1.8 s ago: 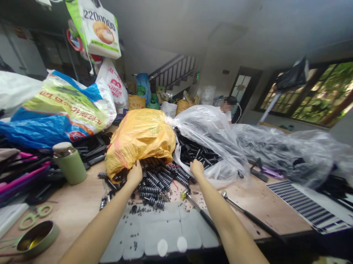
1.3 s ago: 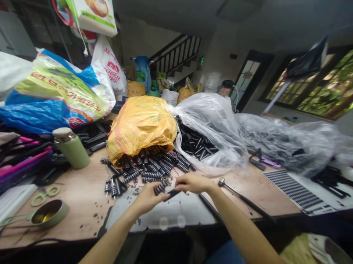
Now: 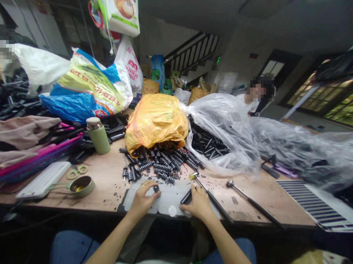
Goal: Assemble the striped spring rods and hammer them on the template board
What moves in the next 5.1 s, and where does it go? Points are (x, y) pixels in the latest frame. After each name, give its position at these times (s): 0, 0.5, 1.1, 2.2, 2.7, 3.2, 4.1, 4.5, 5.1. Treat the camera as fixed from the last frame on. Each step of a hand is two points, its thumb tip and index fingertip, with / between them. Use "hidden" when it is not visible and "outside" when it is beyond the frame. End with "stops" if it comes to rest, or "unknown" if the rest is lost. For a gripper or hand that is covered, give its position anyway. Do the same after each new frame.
yellow-faced hammer with black handle: (210, 195) (210, 195) (210, 195) (210, 195) (210, 195) (210, 195) (204, 213) (184, 217) (215, 196)
striped spring rod: (155, 189) (159, 195) (160, 199) (169, 197) (170, 196) (171, 198) (175, 194) (174, 196) hidden
black plastic channel strip: (187, 197) (168, 197) (163, 198) (172, 197) (172, 196) (173, 197) (177, 193) (176, 194) hidden
left hand: (159, 191)/(159, 186) (161, 178)/(163, 174) (165, 180)/(167, 183) (173, 182)/(174, 189) (176, 181)/(177, 188) (177, 181)/(179, 188) (172, 199)/(180, 193) (184, 218)/(181, 194) (153, 168)/(154, 165)
right hand: (183, 207)/(191, 184) (164, 217)/(171, 177) (160, 217)/(166, 178) (166, 215)/(173, 181) (166, 210)/(176, 180) (167, 213)/(178, 180) (208, 217)/(206, 227) (187, 224)/(184, 227) (213, 193)/(214, 196)

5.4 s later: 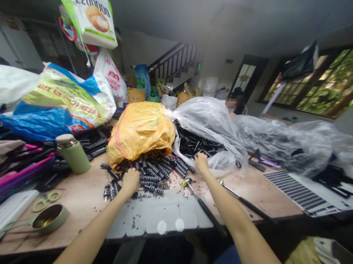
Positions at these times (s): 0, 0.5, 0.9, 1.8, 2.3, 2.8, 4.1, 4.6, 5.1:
yellow-faced hammer with black handle: (201, 202) (201, 202) (201, 202) (201, 202) (201, 202) (201, 202) (205, 204) (195, 222) (189, 221)
striped spring rod: hidden (155, 183) (160, 184) (149, 190) (155, 206) (157, 209) (167, 207) (167, 206) (171, 209)
black plastic channel strip: hidden (179, 179) (167, 185) (158, 195) (159, 207) (160, 209) (169, 205) (169, 204) (172, 208)
left hand: (138, 179)/(138, 177) (161, 181)/(158, 178) (168, 184)/(166, 185) (160, 187)/(155, 190) (158, 187)/(162, 186) (161, 190)/(164, 190) (162, 212)/(171, 205) (176, 224)/(175, 204) (172, 219)/(176, 210)
right hand: (194, 157)/(194, 157) (189, 171)/(187, 171) (169, 191)/(174, 174) (156, 208)/(161, 173) (157, 229)/(162, 186) (155, 233)/(162, 189) (204, 206)/(206, 209) (196, 226)/(193, 234) (188, 224)/(189, 232)

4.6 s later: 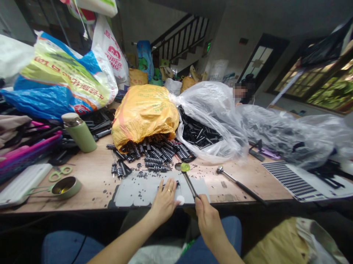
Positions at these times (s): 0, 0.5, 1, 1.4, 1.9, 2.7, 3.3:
yellow-faced hammer with black handle: (196, 198) (189, 197) (198, 182) (202, 186) stops
striped spring rod: hidden hidden hidden (152, 165) (140, 178) (146, 175) (150, 178)
striped spring rod: hidden hidden hidden (161, 183) (168, 167) hidden hidden
left hand: (177, 199)/(177, 184) (174, 195)/(178, 188) (155, 155)/(157, 158) (155, 166)/(154, 162) (144, 180)/(133, 169) (149, 177)/(150, 170) (153, 179)/(155, 171)
right hand: (197, 201)/(193, 207) (189, 199)/(189, 206) (197, 172)/(196, 173) (170, 163)/(167, 163) (170, 164)/(171, 159) (161, 170)/(160, 167) (157, 177)/(151, 174)

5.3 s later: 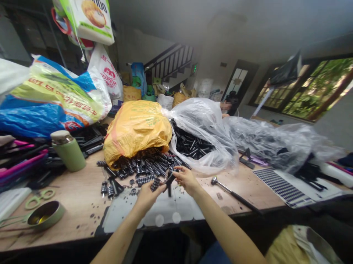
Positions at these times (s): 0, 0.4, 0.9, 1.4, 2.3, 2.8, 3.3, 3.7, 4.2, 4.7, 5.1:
yellow-faced hammer with black handle: (197, 200) (197, 200) (197, 200) (197, 200) (181, 222) (176, 207) (192, 204) (192, 198) (197, 204) stops
striped spring rod: (156, 185) (153, 198) (154, 203) (162, 201) (160, 207) (160, 198) (171, 222) hidden hidden hidden hidden
black plastic channel strip: (170, 180) (163, 186) (158, 202) (164, 199) (162, 207) (161, 197) (172, 222) hidden hidden hidden hidden
striped spring rod: hidden hidden hidden hidden hidden hidden hidden hidden (162, 184) (150, 192) (153, 187)
black plastic channel strip: hidden hidden hidden hidden hidden hidden hidden hidden hidden (174, 162) (161, 193)
left hand: (164, 185)/(160, 188) (159, 184)/(160, 187) (159, 186)/(161, 186) (166, 199)/(168, 194) (173, 220)/(173, 201) (177, 217)/(172, 193) (168, 195)/(170, 194) (164, 171)/(165, 173) (163, 186)/(165, 181) (154, 176)/(156, 180) (163, 189)/(158, 191)
right hand: (174, 170)/(175, 167) (161, 203)/(166, 171) (155, 223)/(160, 182) (157, 224)/(164, 190) (181, 224)/(177, 230) (178, 208)/(175, 215) (193, 204)/(196, 211) (195, 196)/(198, 197) unknown

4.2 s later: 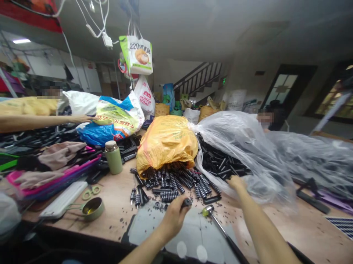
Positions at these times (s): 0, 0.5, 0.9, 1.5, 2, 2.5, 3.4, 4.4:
yellow-faced hammer with black handle: (227, 238) (227, 238) (227, 238) (227, 238) (227, 238) (230, 237) (207, 233) (233, 237)
striped spring rod: (186, 203) (174, 209) (178, 205) (175, 225) (178, 226) (188, 226) hidden hidden
black plastic channel strip: hidden (200, 180) (185, 213) (180, 226) (181, 225) (190, 225) hidden hidden
left hand: (187, 205)/(190, 200) (179, 192)/(180, 197) (188, 209)/(183, 210) (180, 202)/(184, 204) (184, 205)/(188, 211) (186, 232)/(194, 225) unknown

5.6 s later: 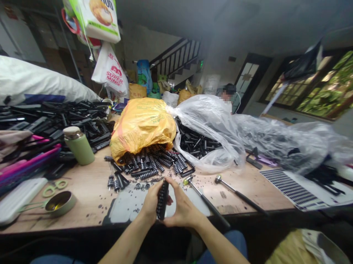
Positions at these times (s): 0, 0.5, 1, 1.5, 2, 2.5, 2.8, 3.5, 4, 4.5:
yellow-faced hammer with black handle: (204, 199) (204, 199) (205, 197) (194, 209) (189, 202) (175, 221) (191, 202) hidden hidden (188, 209)
striped spring rod: (161, 200) (164, 200) (171, 199) (168, 199) (173, 204) (170, 201) (181, 215) hidden hidden hidden
black plastic channel strip: (164, 200) (167, 200) (173, 198) (170, 197) (175, 203) (171, 199) (181, 213) hidden hidden hidden
striped spring rod: hidden hidden hidden hidden hidden hidden hidden (119, 173) (130, 181) (143, 197)
black plastic channel strip: hidden hidden hidden hidden hidden hidden hidden (133, 176) (140, 183) (147, 198)
left hand: (164, 180)/(167, 187) (168, 183)/(171, 186) (169, 201)/(175, 196) (175, 211)/(176, 196) (173, 209)/(178, 199) (179, 222)/(178, 199) (172, 202)/(174, 199) (123, 171)/(123, 169) (141, 178)/(137, 182) (146, 180)/(151, 181)
right hand: (166, 221)/(168, 179) (162, 217)/(169, 181) (202, 197)/(203, 199) (190, 211)/(188, 218) (188, 203)/(187, 213) (176, 221)/(176, 232) (190, 202)/(192, 211) (142, 174)/(140, 175) (137, 200)/(138, 169) (142, 225)/(150, 177)

